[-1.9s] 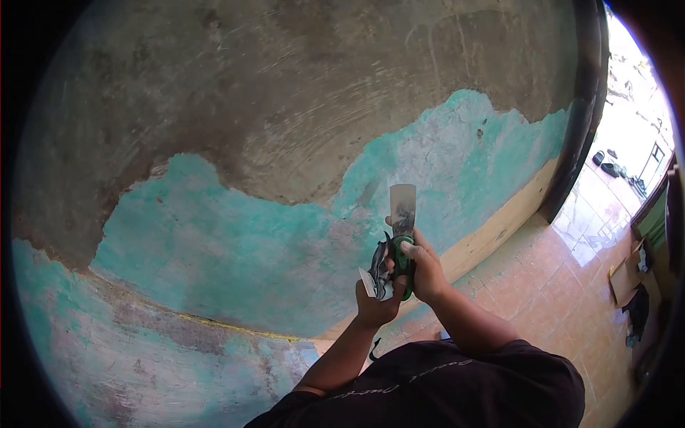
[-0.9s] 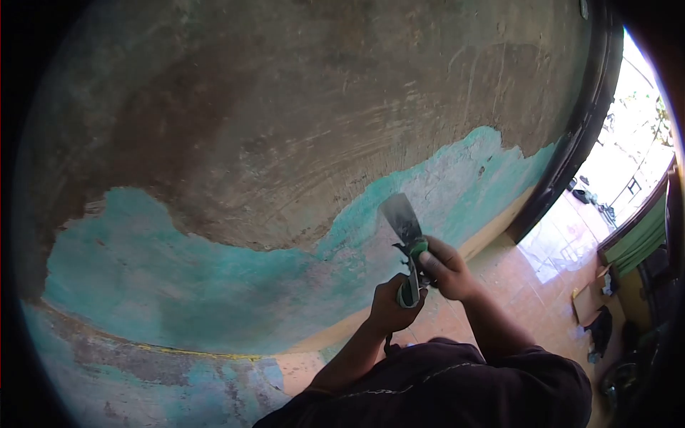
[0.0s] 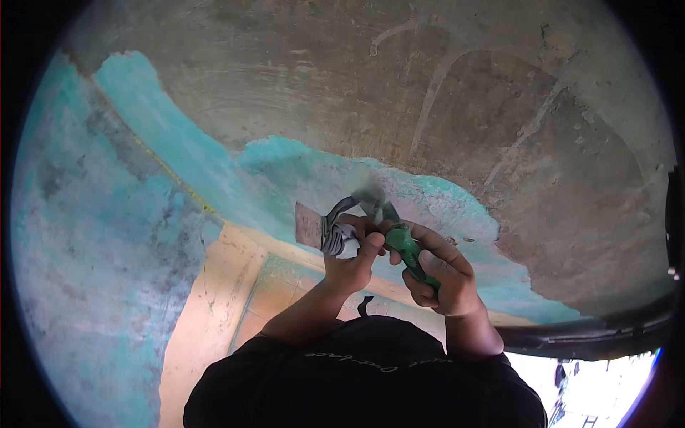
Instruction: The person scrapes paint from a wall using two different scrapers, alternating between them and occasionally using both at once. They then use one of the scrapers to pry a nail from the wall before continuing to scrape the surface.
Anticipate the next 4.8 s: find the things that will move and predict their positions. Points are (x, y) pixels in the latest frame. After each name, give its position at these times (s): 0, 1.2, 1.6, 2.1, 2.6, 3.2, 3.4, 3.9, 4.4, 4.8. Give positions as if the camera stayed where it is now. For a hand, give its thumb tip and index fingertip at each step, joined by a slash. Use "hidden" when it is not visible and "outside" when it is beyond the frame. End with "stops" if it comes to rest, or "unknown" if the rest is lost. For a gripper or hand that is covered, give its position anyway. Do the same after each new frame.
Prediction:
green-handled metal scraper: (395, 232) (429, 241) (423, 233) (403, 209) (399, 230) (385, 216) (367, 230) (341, 211) (334, 208) (343, 204)
scraper with rubber-wrapped pale handle: (337, 239) (373, 237) (373, 240) (326, 252) (326, 256) (286, 252) (300, 253) (288, 261) (272, 259) (268, 262)
left hand: (380, 236)/(362, 237) (423, 246)/(397, 247) (420, 253)/(416, 247) (374, 257)/(351, 258) (369, 263)/(348, 261) (320, 253)/(306, 256) (333, 258)/(315, 258) (323, 263)/(308, 263) (304, 262)/(291, 263) (296, 264)/(283, 266)
right hand: (428, 254)/(399, 227) (442, 267)/(441, 250) (435, 255)/(431, 239) (414, 236)/(418, 228) (415, 254)/(423, 247) (400, 247)/(397, 212) (383, 260)/(380, 242) (353, 236)/(351, 231) (338, 227)/(339, 235) (353, 227)/(354, 230)

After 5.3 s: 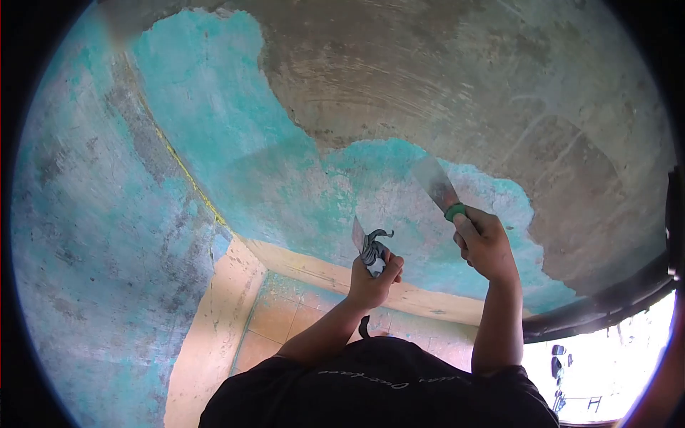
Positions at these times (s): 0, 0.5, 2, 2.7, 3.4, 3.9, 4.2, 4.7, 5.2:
green-handled metal scraper: (449, 203) (430, 240) (436, 206) (407, 245) (427, 140) (448, 148) (381, 249) (420, 201) (402, 205)
scraper with rubber-wrapped pale handle: (371, 254) (364, 258) (374, 273) (358, 285) (351, 284) (341, 283) (331, 283) (336, 285) (347, 284)
left hand: (398, 263)/(386, 263) (389, 262)/(379, 261) (393, 282)/(384, 284) (376, 291)/(369, 294) (370, 295)/(362, 298) (360, 290)/(351, 292) (350, 290)/(341, 291) (355, 292)/(348, 289) (365, 291)/(358, 290)
right hand: (459, 219)/(451, 226) (428, 254)/(421, 266) (427, 212)/(411, 225) (399, 246)/(393, 256) (417, 145)/(411, 184) (435, 151)/(428, 182) (382, 235)/(375, 253) (399, 213)/(393, 238) (397, 208)/(392, 230)

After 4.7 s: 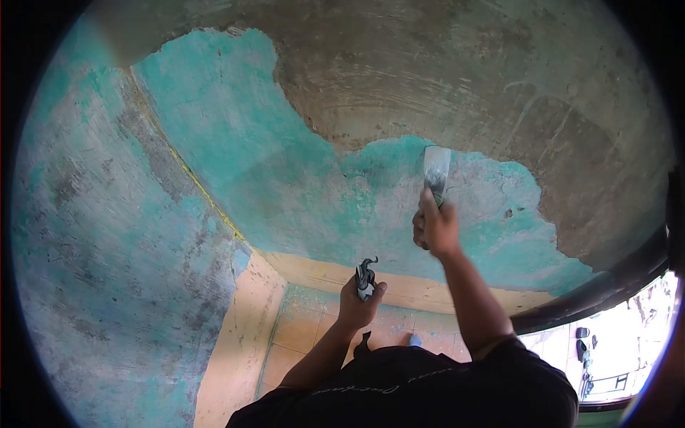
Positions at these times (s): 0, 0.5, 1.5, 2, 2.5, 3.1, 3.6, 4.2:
green-handled metal scraper: (435, 193) (419, 197) (426, 228) (453, 191) (419, 169) (415, 173) (395, 181) (353, 205)
scraper with rubber-wrapped pale handle: (364, 281) (374, 279) (396, 265) (378, 244) (391, 252) (360, 246) (348, 245) (309, 246)
left hand: (382, 286)/(375, 285) (393, 283)/(385, 284) (414, 265)/(408, 272) (397, 250)/(388, 252) (409, 261)/(399, 262) (377, 254)/(369, 253) (365, 253)/(356, 256) (332, 252)/(324, 254)
right hand: (416, 205)/(413, 230) (415, 199)/(412, 221) (434, 233)/(420, 243) (456, 198)/(450, 209) (425, 182)/(432, 189) (414, 178)/(416, 200) (393, 189)/(387, 203) (345, 207)/(336, 214)

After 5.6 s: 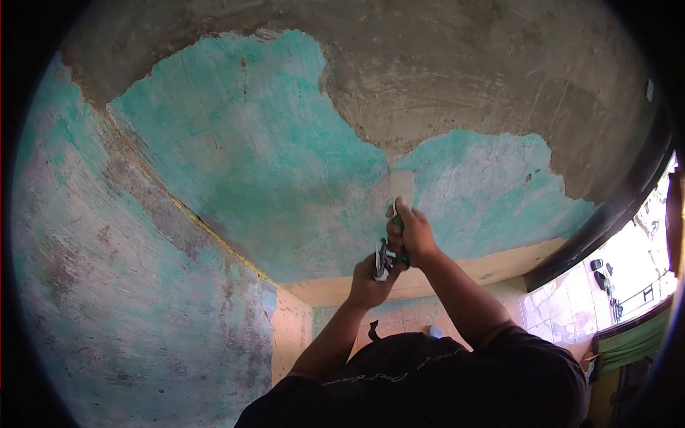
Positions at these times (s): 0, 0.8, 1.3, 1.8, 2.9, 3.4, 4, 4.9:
green-handled metal scraper: (400, 215) (441, 183) (487, 202) (541, 169) (601, 49) (583, 34) (534, 22) (316, 108)
scraper with rubber-wrapped pale handle: (381, 262) (411, 233) (464, 240) (525, 202) (557, 11) outside outside (255, 138)
left hand: (401, 267)/(395, 261) (434, 240)/(428, 231) (482, 248)/(476, 240) (536, 216)/(533, 207) (567, 31)/(546, 20) outside (441, 7)/outside (268, 156)/(223, 124)
right hand: (401, 199)/(392, 215) (440, 171)/(430, 186) (490, 192)/(478, 196) (546, 178)/(533, 167) (600, 77)/(602, 41) (584, 58)/(582, 21) (537, 47)/(533, 4) (321, 129)/(312, 79)

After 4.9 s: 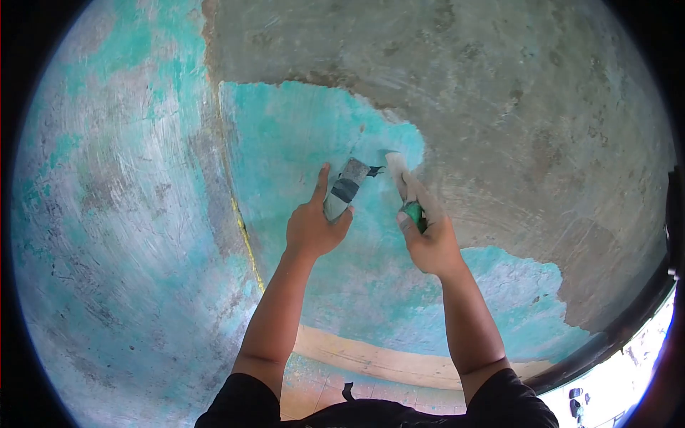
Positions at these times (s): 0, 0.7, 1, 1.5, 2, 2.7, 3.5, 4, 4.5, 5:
green-handled metal scraper: (408, 197) (382, 250) (381, 258) (377, 248) (385, 215) (385, 204) (382, 214) (384, 214) (388, 220) (396, 211)
scraper with rubber-wrapped pale handle: (344, 193) (345, 250) (367, 263) (365, 247) (368, 205) (366, 191) (362, 201) (364, 197) (368, 204) (372, 191)
left hand: (347, 212)/(322, 167) (361, 263)/(364, 252) (382, 274)/(382, 262) (376, 261)/(378, 250) (380, 224)/(387, 210) (381, 214)/(381, 206) (381, 218)/(377, 215) (385, 215)/(383, 209) (389, 223)/(387, 221) (396, 213)/(387, 215)
right hand: (405, 214)/(413, 173) (390, 251)/(374, 247) (391, 271)/(386, 250) (373, 273)/(377, 251) (379, 233)/(372, 227) (382, 225)/(375, 214) (383, 231)/(371, 221) (383, 233)/(373, 223) (388, 239)/(383, 226) (394, 229)/(393, 216)

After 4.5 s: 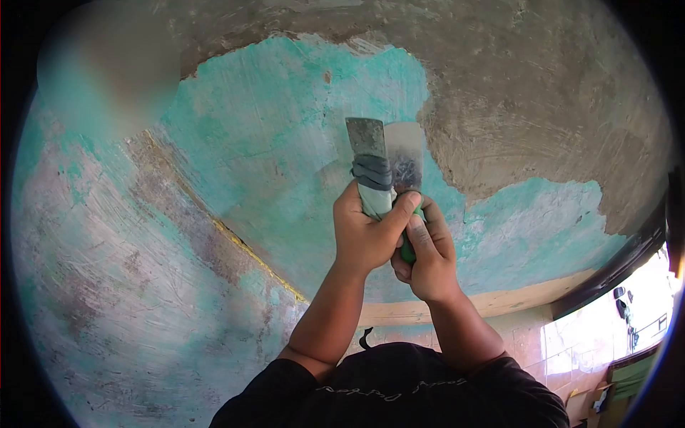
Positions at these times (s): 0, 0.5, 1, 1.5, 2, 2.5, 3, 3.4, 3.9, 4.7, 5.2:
green-handled metal scraper: (407, 189) (413, 174) (417, 183) (422, 173) (422, 182) (420, 174) (416, 185) (390, 234) (339, 255) (354, 305) (374, 328)
scraper with rubber-wrapped pale handle: (372, 178) (373, 160) (379, 170) (378, 162) (377, 178) (371, 172) (373, 188) (376, 268) (364, 265) (379, 312) (366, 323)
left hand: (410, 195)/(406, 192) (416, 179)/(405, 186) (420, 187)/(409, 195) (423, 180)/(409, 179) (418, 189)/(409, 183) (415, 182)/(406, 172) (411, 195)/(403, 197) (404, 271)/(397, 256) (383, 271)/(366, 261) (386, 321)/(372, 303) (370, 345)/(355, 339)
right hand: (415, 216)/(402, 198) (421, 202)/(411, 182) (421, 213)/(416, 194) (423, 204)/(420, 183) (419, 214)/(418, 192) (417, 206)/(417, 182) (417, 215)/(412, 195) (405, 254)/(400, 240) (387, 280)/(377, 261) (383, 317)/(361, 312) (382, 318)/(370, 315)

